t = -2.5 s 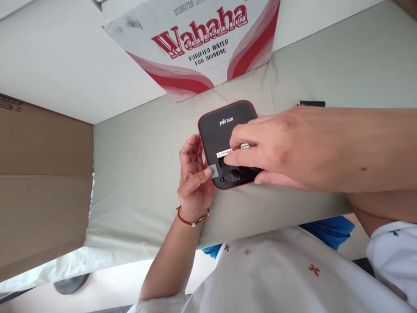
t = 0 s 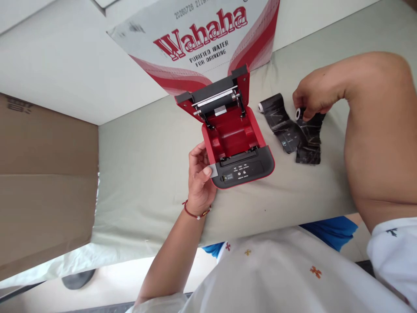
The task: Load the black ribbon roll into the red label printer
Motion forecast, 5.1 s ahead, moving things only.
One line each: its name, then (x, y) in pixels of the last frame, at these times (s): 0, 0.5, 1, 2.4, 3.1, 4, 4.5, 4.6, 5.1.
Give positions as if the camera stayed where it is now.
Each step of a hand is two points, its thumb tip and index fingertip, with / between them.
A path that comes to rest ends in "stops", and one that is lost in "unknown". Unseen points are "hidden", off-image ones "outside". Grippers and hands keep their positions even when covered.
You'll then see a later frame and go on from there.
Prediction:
black ribbon roll with crinkled tail: (311, 120) (283, 128) (233, 143) hidden hidden hidden hidden hidden (144, 145)
left hand: (206, 167)/(205, 146) (207, 169)/(206, 146) (207, 169)/(206, 147) (240, 183)/(257, 174) (240, 182)/(254, 176) (227, 167)/(193, 116) (231, 169)/(194, 120) (229, 168)/(195, 120) (216, 167)/(203, 123)

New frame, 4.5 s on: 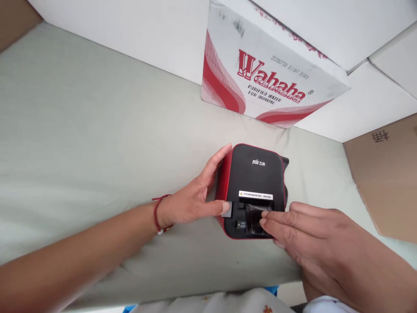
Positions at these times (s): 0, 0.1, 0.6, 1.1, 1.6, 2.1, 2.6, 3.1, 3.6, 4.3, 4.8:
black ribbon roll with crinkled tail: hidden hidden (248, 180) (297, 183) (303, 177) stops
black ribbon roll with smooth tail: (285, 163) (285, 163) (285, 163) (285, 163) (285, 163) (287, 174) (356, 307) (253, 174) (249, 188) hidden hidden
left hand: (232, 207)/(231, 142) (232, 206)/(233, 143) (229, 204)/(234, 148) (231, 206)/(232, 148) (232, 204)/(232, 147) (235, 204)/(235, 145) (234, 202)/(235, 146) (235, 204)/(236, 146) (235, 205)/(237, 147) (222, 186)/(230, 146) (239, 184)/(233, 152)
right hand: (295, 229)/(260, 231) (291, 227)/(255, 226) (285, 206)/(257, 203) (362, 160)/(351, 161) (298, 176)/(290, 171) (283, 177)/(273, 167) (346, 266)/(317, 248) (263, 177)/(254, 170) (263, 182)/(249, 175) (284, 202)/(268, 205) (291, 207)/(268, 210)

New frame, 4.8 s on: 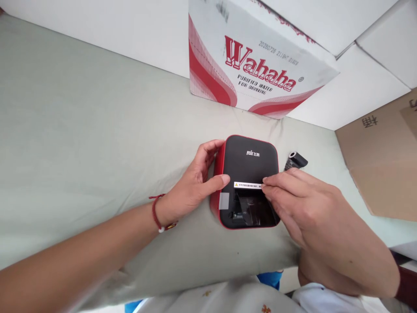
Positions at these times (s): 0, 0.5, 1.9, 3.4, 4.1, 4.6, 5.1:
black ribbon roll with crinkled tail: (297, 161) (297, 161) (297, 161) (281, 196) (245, 169) stops
left hand: (234, 175)/(227, 145) (228, 202)/(230, 141) (225, 173)/(225, 148) (226, 171)/(225, 149) (225, 172)/(223, 151) (234, 241)/(251, 214) (231, 221)/(249, 221)
right hand: (287, 194)/(266, 199) (278, 210)/(264, 203) (362, 122)/(365, 123) (287, 201)/(266, 185) (248, 165)/(241, 145) (287, 236)/(263, 236) (291, 151)/(277, 136)

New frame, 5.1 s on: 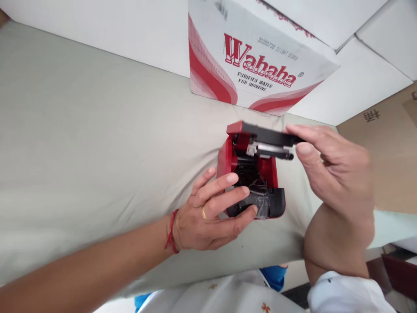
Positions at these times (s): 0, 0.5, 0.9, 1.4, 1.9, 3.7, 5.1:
black ribbon roll with crinkled tail: (246, 166) (246, 166) (246, 166) (246, 166) (246, 166) (246, 166) (295, 171)
left hand: (234, 215)/(252, 216) (238, 214)/(252, 214) (209, 174)/(213, 148) (229, 195)/(224, 141) (230, 196)/(223, 138) (232, 193)/(230, 144) (232, 194)/(231, 145)
right hand: (291, 145)/(278, 131) (283, 185)/(267, 187) (281, 185)/(263, 183) (288, 236)/(259, 231) (288, 225)/(257, 227) unknown

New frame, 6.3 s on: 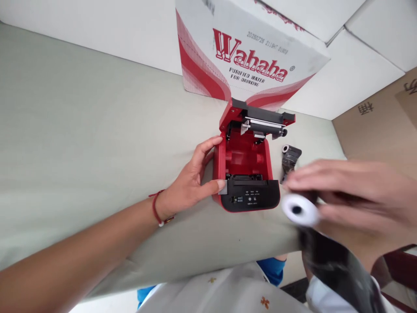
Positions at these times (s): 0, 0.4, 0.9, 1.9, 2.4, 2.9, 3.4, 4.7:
black ribbon roll with smooth tail: (317, 215) (247, 153) (240, 158) (240, 158) hidden hidden hidden (244, 156)
left hand: (227, 185)/(225, 139) (229, 184)/(225, 139) (226, 185)/(225, 139) (233, 207)/(248, 207) (231, 214)/(247, 195) (222, 190)/(235, 169) (226, 188)/(218, 141) (228, 185)/(223, 138)

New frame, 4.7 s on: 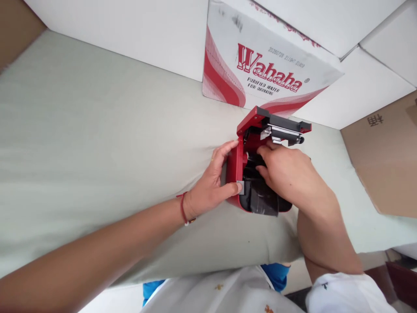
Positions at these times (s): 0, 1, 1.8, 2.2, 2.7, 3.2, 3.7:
red and black label printer: (257, 169) (262, 169) (262, 169) (261, 168) (265, 167) (262, 168) (263, 170)
black ribbon roll with crinkled tail: hidden (299, 160) (329, 221) (264, 163) (254, 156) (257, 161) hidden
black ribbon roll with smooth tail: (256, 160) (278, 211) stops
left hand: (243, 187)/(238, 142) (242, 183)/(239, 143) (241, 183)/(237, 144) (240, 182)/(237, 145) (244, 210)/(272, 199) (248, 207)/(271, 213) (244, 210)/(266, 200)
right hand: (264, 165)/(260, 161) (293, 155)/(298, 151) (313, 223)/(296, 208) (267, 166)/(259, 161) (259, 158)/(249, 154) (297, 131)/(288, 110) (290, 178)/(278, 184)

